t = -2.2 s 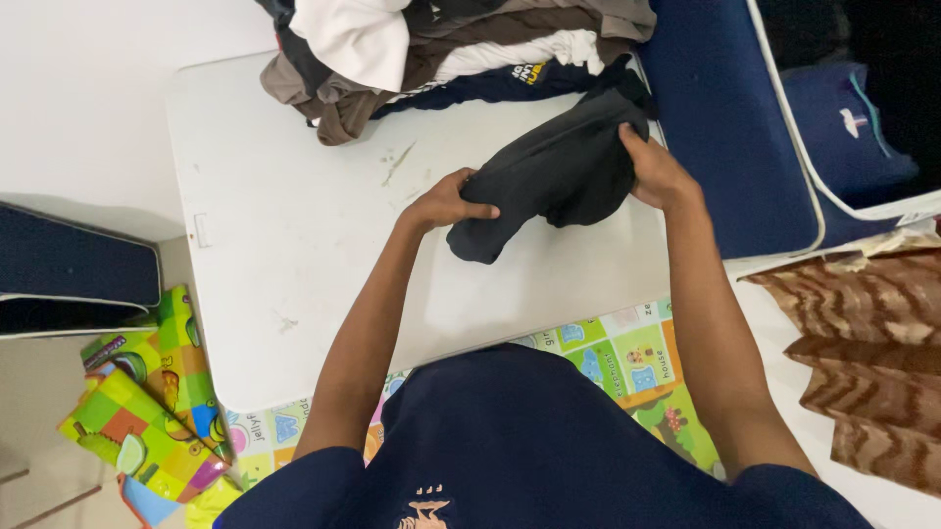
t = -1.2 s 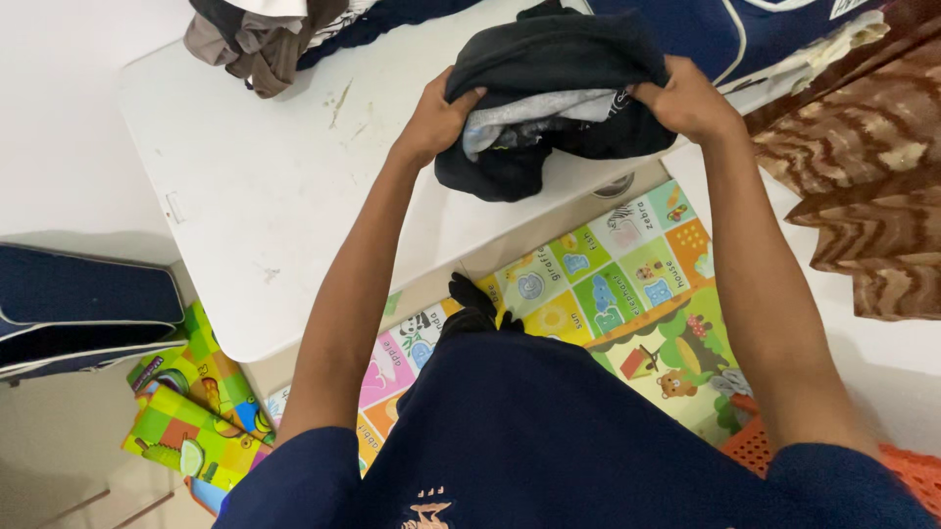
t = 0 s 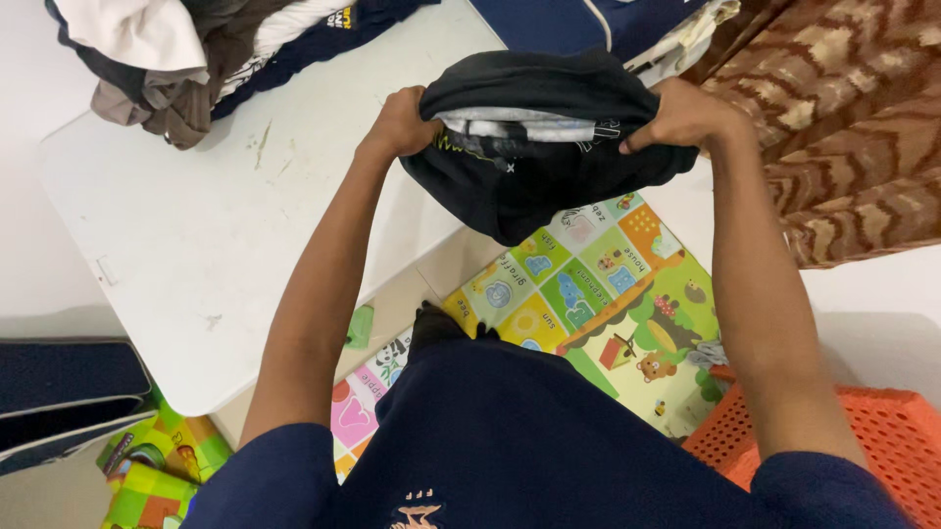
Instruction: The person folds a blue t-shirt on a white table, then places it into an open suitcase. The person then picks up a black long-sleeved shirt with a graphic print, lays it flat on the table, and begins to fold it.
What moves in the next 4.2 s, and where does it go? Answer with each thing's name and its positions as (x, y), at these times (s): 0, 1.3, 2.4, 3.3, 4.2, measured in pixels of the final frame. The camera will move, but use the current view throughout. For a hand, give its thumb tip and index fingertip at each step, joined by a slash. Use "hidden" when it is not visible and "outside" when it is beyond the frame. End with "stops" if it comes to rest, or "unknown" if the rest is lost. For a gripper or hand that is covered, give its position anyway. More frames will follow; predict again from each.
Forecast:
black long-sleeved shirt with Mona Lisa print: (532, 144) (572, 139) (507, 106) (469, 142) (456, 141)
left hand: (439, 130)/(434, 109) (455, 158)/(454, 142) (406, 122)/(386, 90) (398, 119)/(394, 98) (395, 193)/(378, 156)
right hand: (631, 155)/(631, 128) (707, 78)/(699, 50) outside (560, 89)/(580, 68) (499, 180)/(503, 170)

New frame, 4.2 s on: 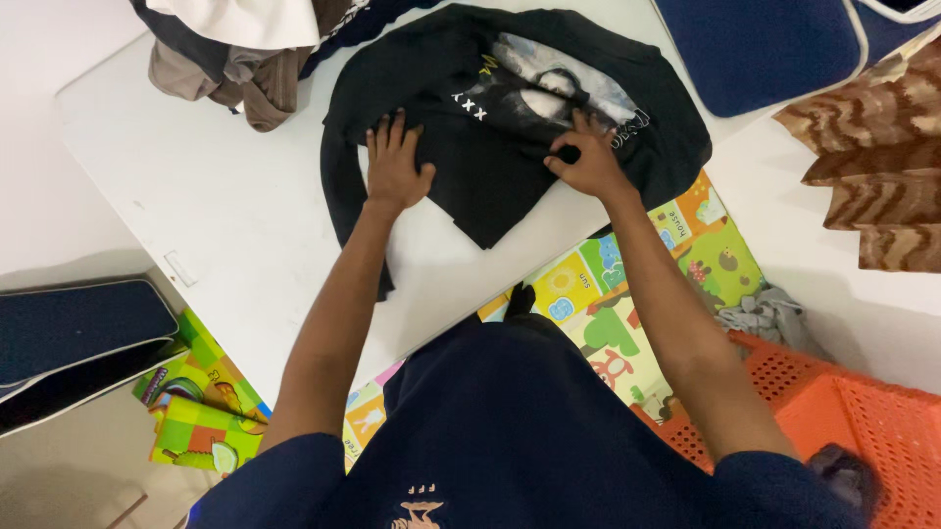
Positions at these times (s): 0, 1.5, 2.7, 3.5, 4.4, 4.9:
black long-sleeved shirt with Mona Lisa print: (507, 118) (527, 100) (535, 119) (546, 116) (557, 125) (563, 119)
left hand: (436, 168)/(420, 126) (503, 179)/(484, 143) (476, 188)/(447, 166) (458, 147)/(442, 125) (456, 114)/(436, 94) (453, 130)/(421, 104)
right hand: (548, 165)/(554, 154) (591, 142)/(623, 81) (640, 101)/(652, 65) (636, 77)/(633, 51) (590, 46)/(591, 20) (612, 29)/outside

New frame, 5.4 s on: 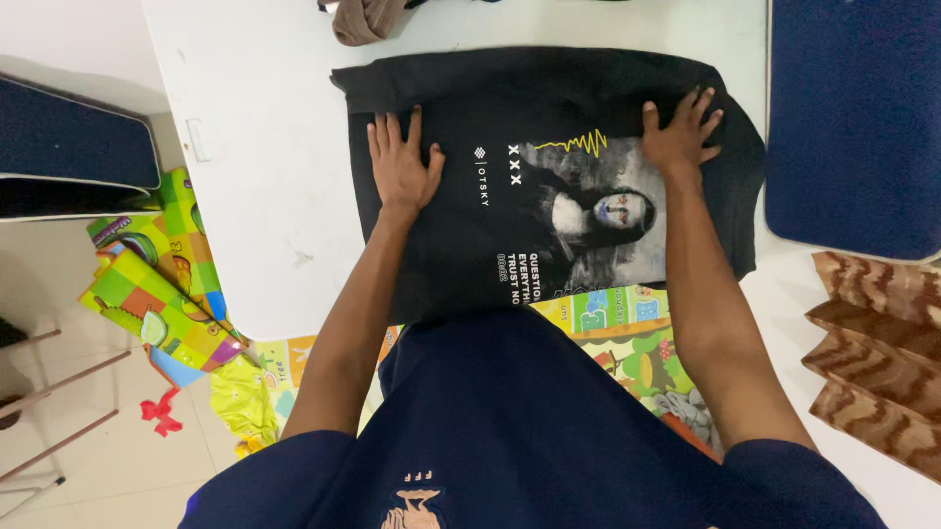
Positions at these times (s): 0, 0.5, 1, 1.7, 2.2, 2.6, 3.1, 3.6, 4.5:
black long-sleeved shirt with Mona Lisa print: (547, 184) (547, 179) (547, 170) (529, 175) (523, 173) (518, 173) (509, 163) (505, 163) (503, 155)
left hand: (436, 147)/(413, 106) (442, 138)/(424, 99) (465, 137)/(454, 95) (438, 139)/(425, 98) (454, 166)/(434, 124) (412, 168)/(386, 131) (410, 204)/(386, 174) (480, 213)/(468, 180) (395, 227)/(368, 196)
right hand: (642, 105)/(692, 89) (617, 115)/(674, 83) (559, 119)/(593, 89) (620, 137)/(656, 108) (557, 152)/(577, 118) (629, 147)/(662, 119) (619, 183)/(652, 157) (545, 193)/(565, 162) (628, 193)/(658, 165)

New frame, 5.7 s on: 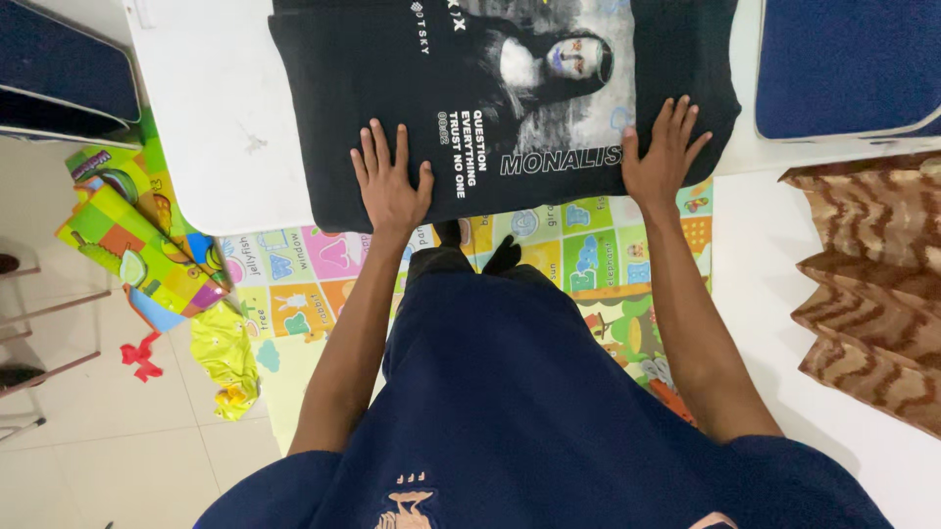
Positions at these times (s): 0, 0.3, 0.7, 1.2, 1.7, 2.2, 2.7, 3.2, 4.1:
black long-sleeved shirt with Mona Lisa print: (507, 71) (504, 74) (515, 85) (523, 105) (537, 107) (548, 114) (543, 110) (533, 110) (546, 113)
left hand: (427, 165)/(401, 127) (423, 173)/(398, 144) (420, 157)/(396, 119) (486, 120)/(477, 74) (446, 107)/(409, 58) (422, 68)/(389, 22) (427, 55)/outside (445, 40)/outside (408, 26)/outside
right hand: (630, 133)/(670, 104) (628, 147)/(667, 119) (622, 141)/(656, 109) (549, 119)/(564, 85) (629, 96)/(663, 62) (652, 75)/(684, 46) (715, 16)/outside outside outside

